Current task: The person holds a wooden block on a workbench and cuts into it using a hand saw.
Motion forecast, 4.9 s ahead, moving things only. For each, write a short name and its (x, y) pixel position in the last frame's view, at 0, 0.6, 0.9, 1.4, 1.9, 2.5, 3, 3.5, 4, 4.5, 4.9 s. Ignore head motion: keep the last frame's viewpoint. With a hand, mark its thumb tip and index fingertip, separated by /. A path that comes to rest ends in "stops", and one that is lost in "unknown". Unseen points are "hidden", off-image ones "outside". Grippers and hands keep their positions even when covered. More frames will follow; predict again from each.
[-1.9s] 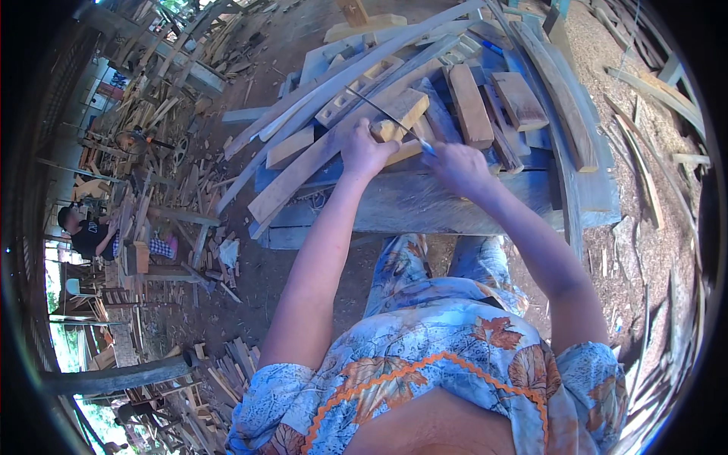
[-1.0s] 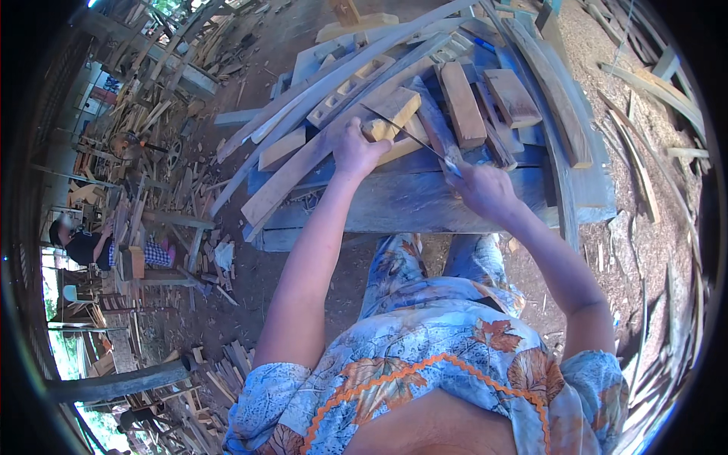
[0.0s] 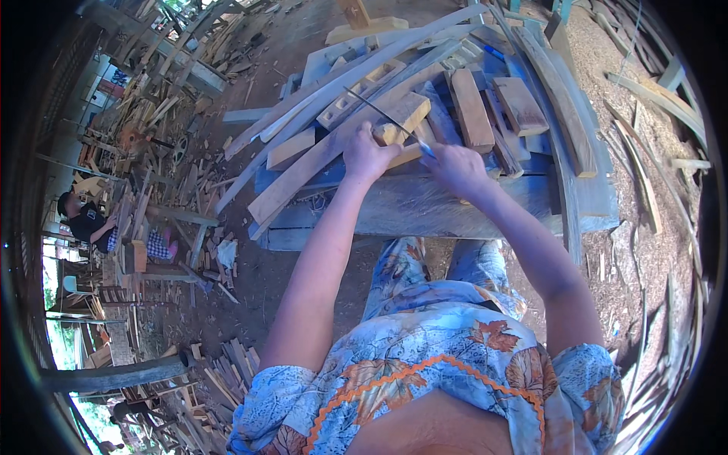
hand saw with blue handle: (395, 123) (395, 121) (432, 151) (426, 146) (400, 125) (389, 119) (401, 123) (430, 147) (425, 145) (397, 123) (401, 125)
right hand: (429, 163)/(438, 164) (430, 160)/(439, 162) (468, 187)/(477, 192) (458, 185)/(465, 187) (433, 164)/(441, 165) (426, 155)/(435, 157) (433, 159)/(444, 160) (464, 183)/(473, 185) (458, 187)/(466, 188) (431, 162)/(442, 164) (434, 161)/(443, 165)

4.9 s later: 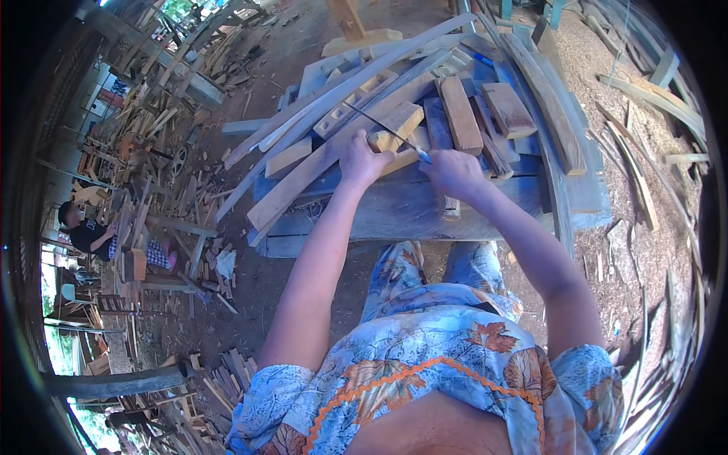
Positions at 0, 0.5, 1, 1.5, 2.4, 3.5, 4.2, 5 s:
hand saw with blue handle: (392, 133) (421, 155) (420, 155) (390, 131) (413, 145) stops
left hand: (393, 155)/(367, 140) (393, 155)/(368, 140) (391, 156)/(366, 140) (394, 155)/(370, 142) (394, 155)/(368, 132) outside (176, 411)/outside (394, 145)/(365, 127)
right hand: (425, 166)/(434, 170) (453, 192)/(462, 192) (451, 194)/(459, 193) (422, 168)/(431, 170) (443, 184)/(453, 185) (438, 186)/(448, 187) (441, 184)/(450, 182) (442, 183)/(450, 177)

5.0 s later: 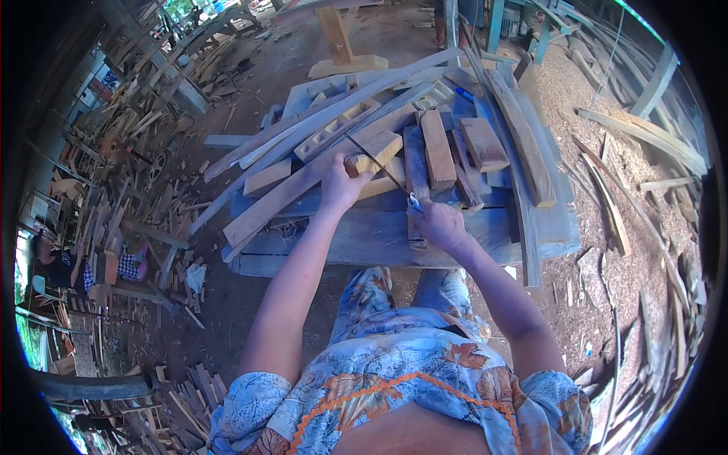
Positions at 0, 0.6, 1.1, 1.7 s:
hand saw with blue handle: (388, 173) (368, 156) (398, 182) (403, 185)
right hand: (416, 212)/(424, 207) (405, 192)/(411, 191) (431, 221)/(436, 217) (443, 228)/(444, 223)

